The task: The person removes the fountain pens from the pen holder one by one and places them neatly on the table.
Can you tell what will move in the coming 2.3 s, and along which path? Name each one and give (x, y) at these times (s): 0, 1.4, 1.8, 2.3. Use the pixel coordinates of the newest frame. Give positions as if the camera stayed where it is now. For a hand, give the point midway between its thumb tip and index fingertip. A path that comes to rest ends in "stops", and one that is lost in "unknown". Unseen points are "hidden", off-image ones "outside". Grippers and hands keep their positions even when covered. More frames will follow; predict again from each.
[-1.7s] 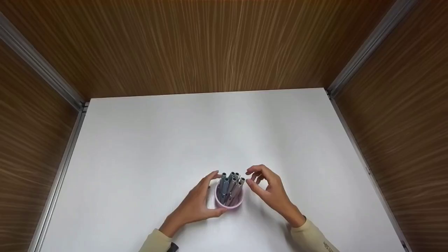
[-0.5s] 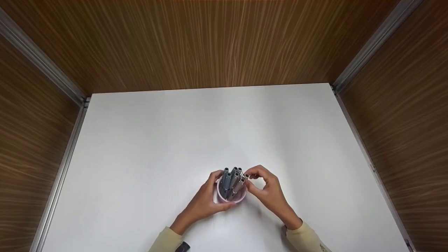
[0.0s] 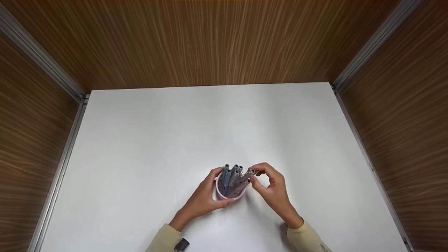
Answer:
light beige fountain pen: (243, 178) (263, 155) (265, 147) (264, 144)
right hand: (254, 172) (278, 140) (276, 128) (269, 123)

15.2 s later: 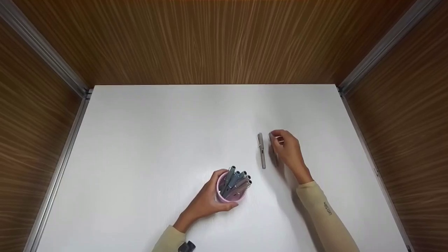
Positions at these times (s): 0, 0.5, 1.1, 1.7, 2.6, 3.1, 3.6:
right hand: (275, 134) (269, 142) (257, 156) (250, 167) (246, 175) (246, 172) (252, 163)

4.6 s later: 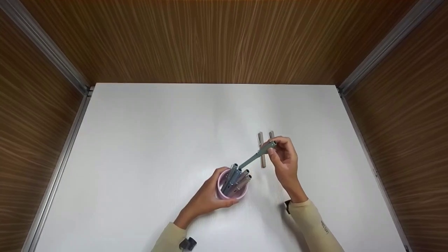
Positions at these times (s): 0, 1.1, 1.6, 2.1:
green fountain pen: (258, 155) (275, 146) (278, 146) (283, 146)
right hand: (274, 143) (287, 130) (287, 129) (289, 127)

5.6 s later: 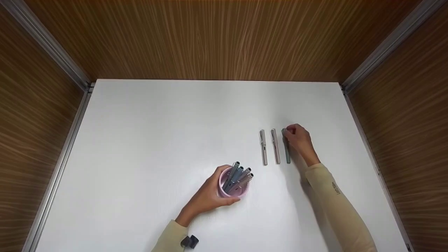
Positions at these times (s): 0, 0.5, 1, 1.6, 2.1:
right hand: (290, 128) (291, 127) (293, 130) (292, 131) (278, 143)

